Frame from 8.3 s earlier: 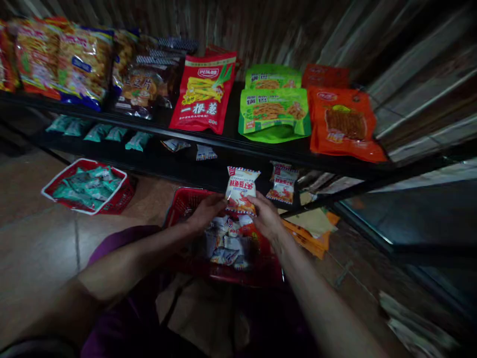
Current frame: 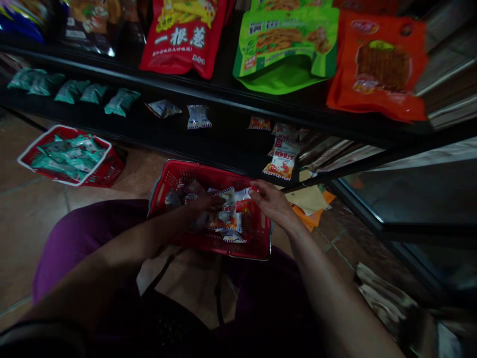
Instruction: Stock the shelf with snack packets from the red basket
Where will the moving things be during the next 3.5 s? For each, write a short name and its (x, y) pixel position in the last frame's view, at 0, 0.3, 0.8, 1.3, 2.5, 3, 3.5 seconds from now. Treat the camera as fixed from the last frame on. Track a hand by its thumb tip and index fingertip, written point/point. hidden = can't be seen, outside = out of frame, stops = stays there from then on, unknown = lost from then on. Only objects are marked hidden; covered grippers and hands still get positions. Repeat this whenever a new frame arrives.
white and orange snack packet with striped edges: (234, 202) (222, 205) (231, 187) (229, 188) (237, 184) (238, 184) (227, 196)
right hand: (251, 191)/(248, 185) (240, 187)/(238, 183) (248, 167)/(251, 173) (235, 171)/(235, 168) (250, 159)/(252, 160) (248, 160)/(249, 164) (231, 167)/(234, 170)

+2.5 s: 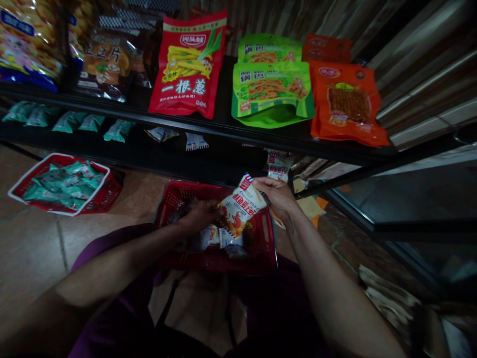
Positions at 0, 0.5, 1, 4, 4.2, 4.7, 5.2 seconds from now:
white and orange snack packet with striped edges: (241, 205) (242, 206) (233, 218) (219, 181) (217, 179) (216, 192) (217, 193)
right hand: (251, 182)/(251, 181) (249, 184)/(249, 185) (234, 191)/(236, 192) (234, 190)/(242, 194) (234, 192)/(241, 193) (235, 199)/(241, 201) (235, 195)/(244, 199)

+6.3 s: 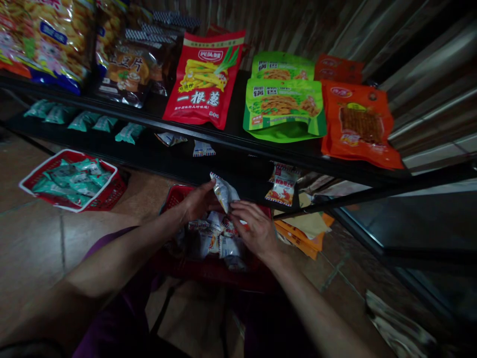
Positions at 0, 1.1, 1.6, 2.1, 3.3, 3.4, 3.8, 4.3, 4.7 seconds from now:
white and orange snack packet with striped edges: (224, 193) (220, 191) (225, 193) (228, 193) (232, 196) (236, 198) (240, 202) stops
right hand: (235, 217)/(229, 217) (230, 209)/(238, 212) (232, 210)/(239, 209) (236, 207)/(240, 205) (251, 190)/(247, 192) (252, 189)/(250, 190) (254, 192)/(258, 191) (259, 188)/(263, 190) (258, 186)/(261, 191)

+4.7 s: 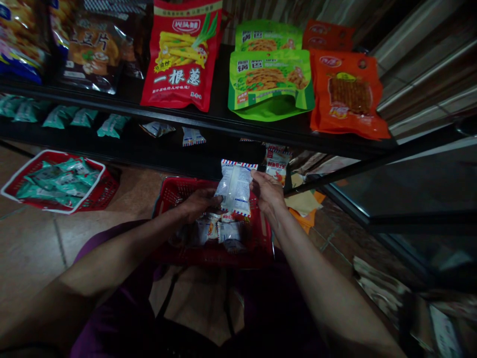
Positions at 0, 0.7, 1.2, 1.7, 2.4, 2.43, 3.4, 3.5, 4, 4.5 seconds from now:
white and orange snack packet with striped edges: (236, 187) (222, 175) (216, 177) (216, 175) (216, 176) (216, 176) (216, 175) (218, 176) stops
left hand: (227, 199)/(226, 198) (217, 191)/(219, 185) (219, 185)/(221, 183) (216, 182)/(219, 181) (216, 181)/(217, 181) (215, 181)/(217, 181) (215, 183)/(215, 181) (216, 184)/(215, 181) (217, 185)/(215, 184) (216, 188)/(212, 184)
right hand: (250, 170)/(253, 174) (234, 182)/(237, 181) (230, 186)/(232, 179) (230, 186)/(231, 180) (232, 185)/(233, 180) (232, 186)/(233, 180) (233, 183)/(233, 180) (233, 182)/(233, 180) (236, 182)/(237, 181) (238, 185)/(240, 171)

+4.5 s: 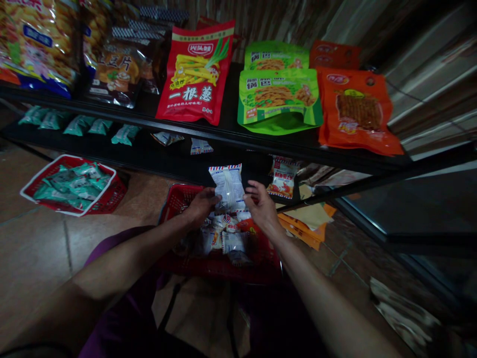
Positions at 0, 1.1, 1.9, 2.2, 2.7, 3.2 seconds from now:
white and orange snack packet with striped edges: (228, 188) (233, 188) (236, 193) (239, 190) (239, 191) (239, 194)
left hand: (223, 197)/(219, 194) (228, 196)/(233, 191) (234, 215)/(239, 198) (232, 210)/(235, 188) (228, 210)/(236, 204) (229, 204)/(230, 198)
right hand: (245, 196)/(247, 181) (238, 198)/(232, 187) (237, 201)/(237, 196) (240, 197)/(236, 194) (243, 189)/(240, 190) (244, 194)/(246, 195)

